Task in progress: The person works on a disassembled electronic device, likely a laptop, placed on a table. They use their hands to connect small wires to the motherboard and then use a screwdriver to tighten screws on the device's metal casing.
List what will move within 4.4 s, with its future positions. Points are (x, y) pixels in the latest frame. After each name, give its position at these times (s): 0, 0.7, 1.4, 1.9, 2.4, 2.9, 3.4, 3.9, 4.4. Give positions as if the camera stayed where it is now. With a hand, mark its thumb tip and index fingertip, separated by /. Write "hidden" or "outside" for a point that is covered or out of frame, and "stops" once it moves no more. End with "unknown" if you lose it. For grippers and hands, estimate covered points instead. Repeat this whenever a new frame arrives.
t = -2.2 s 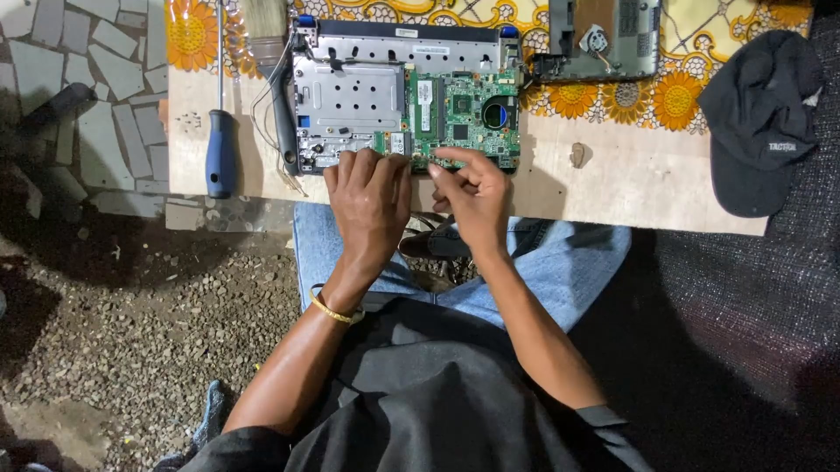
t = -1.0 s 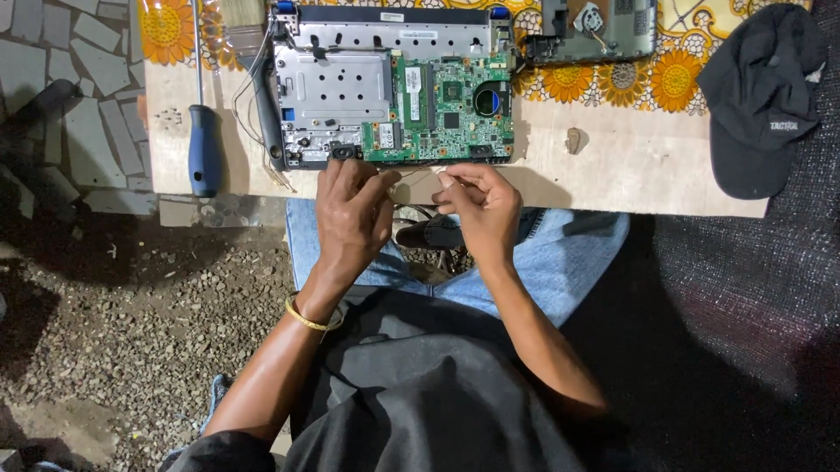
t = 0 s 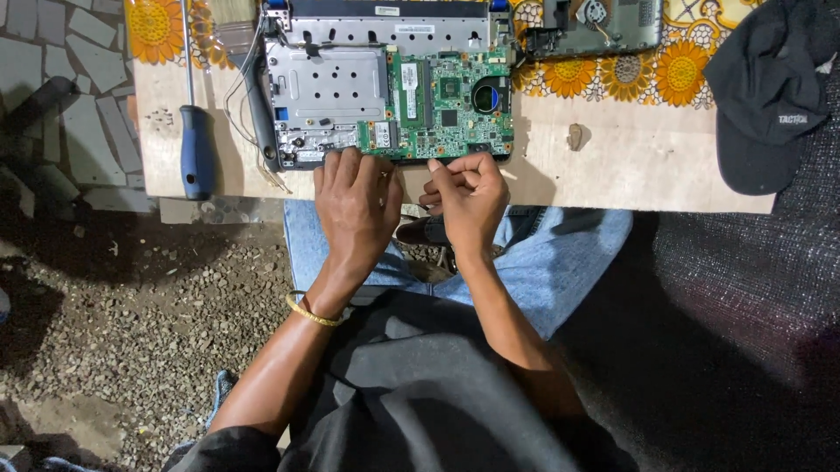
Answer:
small black speaker with thin wires: (345, 149) (337, 145) (330, 141) (328, 142) (329, 148) (327, 147) hidden hidden hidden
left hand: (389, 174)/(388, 176) (382, 167)/(383, 169) (376, 167)/(374, 167) (374, 164)/(373, 163) (377, 173)/(379, 173) (369, 170)/(377, 162) (363, 170)/(374, 152) (377, 170)/(381, 164) (382, 165)/(381, 166)
right hand: (434, 163)/(446, 173) (410, 161)/(429, 163) (408, 161)/(423, 164) (401, 157)/(418, 163) (399, 158)/(418, 165) (405, 158)/(420, 164) (413, 160)/(424, 166) (407, 156)/(424, 166) (399, 155)/(422, 162)

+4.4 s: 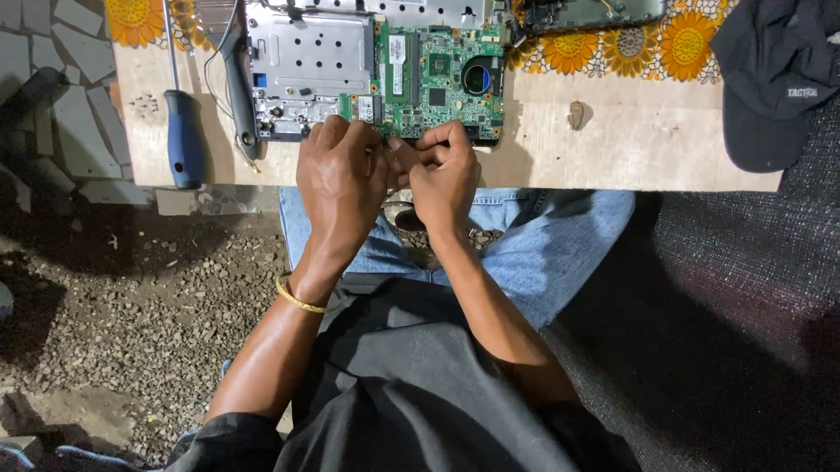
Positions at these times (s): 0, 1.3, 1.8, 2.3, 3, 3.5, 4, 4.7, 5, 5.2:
small black speaker with thin wires: hidden (298, 151) (304, 153) hidden hidden hidden hidden (311, 167) (328, 160) (322, 159)
left hand: (375, 149)/(375, 151) (368, 138)/(375, 138) (383, 122)/(389, 126) (378, 127)/(388, 126) (372, 145)/(375, 141) (373, 145)/(368, 143) (378, 139)/(370, 141) (392, 124)/(388, 125) (393, 142)/(403, 134) (386, 151)/(387, 142)
right hand: (393, 138)/(418, 145) (394, 136)/(419, 141) (404, 141)/(425, 143) (405, 140)/(425, 144) (426, 111)/(429, 95) (414, 128)/(424, 111) (405, 130)/(422, 113) (399, 126)/(421, 111) (405, 133)/(419, 114) (397, 132)/(411, 108)

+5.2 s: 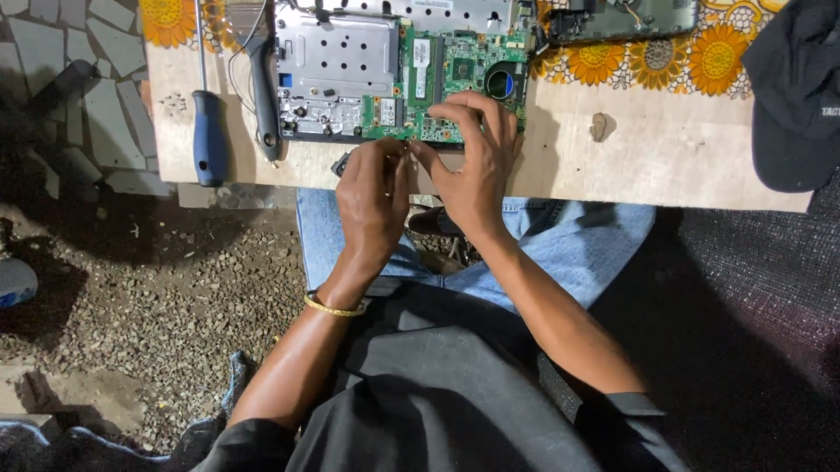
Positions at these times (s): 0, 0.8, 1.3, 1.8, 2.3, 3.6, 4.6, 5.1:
small black speaker with thin wires: (340, 164) (334, 161) (340, 162) (352, 165) (325, 168) (350, 159) (389, 170) hidden
left hand: (403, 158)/(405, 149) (407, 144)/(401, 140) (411, 148)/(407, 143) (425, 165)/(422, 159) (389, 149)/(387, 144) (415, 143)/(420, 141) (409, 105)/(413, 104) (407, 147)/(412, 123)
right hand: (415, 140)/(430, 116) (422, 130)/(434, 124) (411, 126)/(432, 127) (419, 125)/(435, 133) (422, 144)/(434, 133) (443, 153)/(433, 133) (428, 130)/(429, 134) (433, 127)/(421, 126)

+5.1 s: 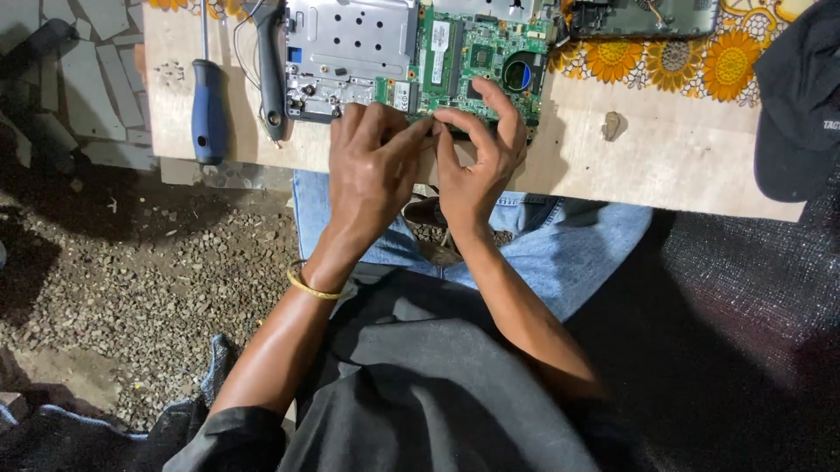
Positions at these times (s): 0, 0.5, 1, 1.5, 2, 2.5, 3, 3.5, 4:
left hand: (421, 136)/(428, 111) (419, 136)/(419, 117) (412, 151)/(417, 113) (416, 154)/(419, 112) (424, 156)/(419, 110) (414, 169)/(414, 120) (414, 160)/(413, 108) (409, 147)/(411, 112) (413, 144)/(415, 117)
right hand: (448, 117)/(437, 114) (434, 120)/(430, 123) (431, 115)/(431, 118) (437, 129)/(430, 112) (435, 137)/(424, 115) (437, 129)/(421, 115) (437, 132)/(420, 114) (434, 130)/(419, 114) (425, 124)/(425, 125)

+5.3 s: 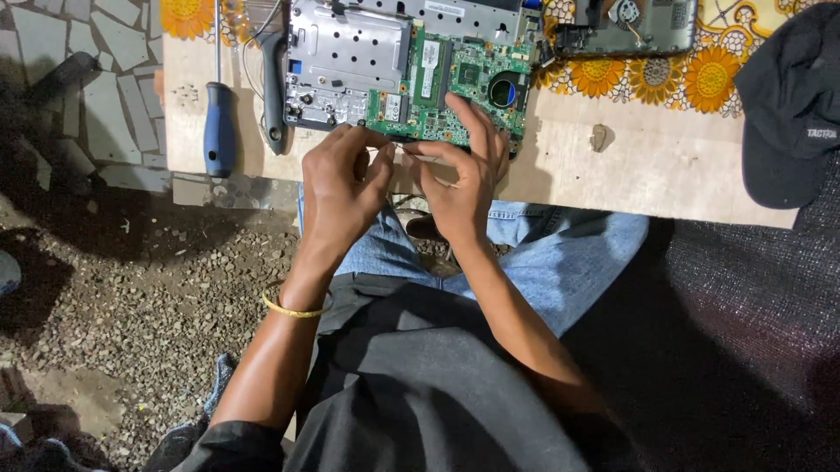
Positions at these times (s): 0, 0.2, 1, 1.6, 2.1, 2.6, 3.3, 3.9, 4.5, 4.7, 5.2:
left hand: (386, 152)/(390, 150) (395, 146)/(399, 142) (395, 145)/(398, 128) (406, 138)/(399, 136) (409, 126)/(399, 141) (411, 128)/(405, 135) (410, 130)/(402, 131) (407, 123)/(403, 129) (410, 137)/(404, 129) (410, 137)/(403, 124) (411, 135)/(407, 123)
right hand: (408, 152)/(414, 152) (416, 153)/(414, 152) (416, 133)/(422, 127) (417, 124)/(413, 125) (428, 123)/(422, 110) (427, 125)/(419, 116) (426, 125)/(419, 116) (420, 128)/(421, 118) (423, 123)/(420, 124) (421, 123)/(420, 121) (419, 122)/(418, 114)

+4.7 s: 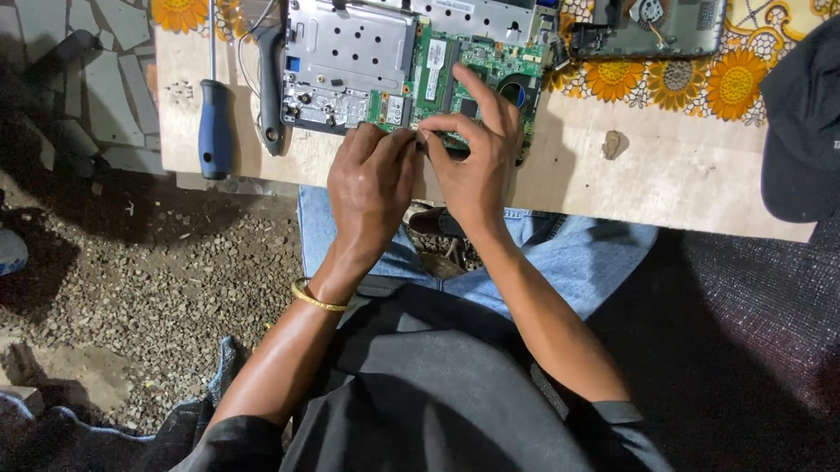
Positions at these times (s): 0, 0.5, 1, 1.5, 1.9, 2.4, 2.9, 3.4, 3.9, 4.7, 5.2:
left hand: (412, 143)/(406, 129) (414, 141)/(409, 127) (411, 121)/(410, 125) (401, 126)/(413, 115) (409, 118)/(408, 116) (419, 136)/(401, 130) (401, 150)/(405, 145) (400, 140)/(405, 125) (399, 133)/(405, 130) (402, 146)/(407, 125) (408, 148)/(409, 130)

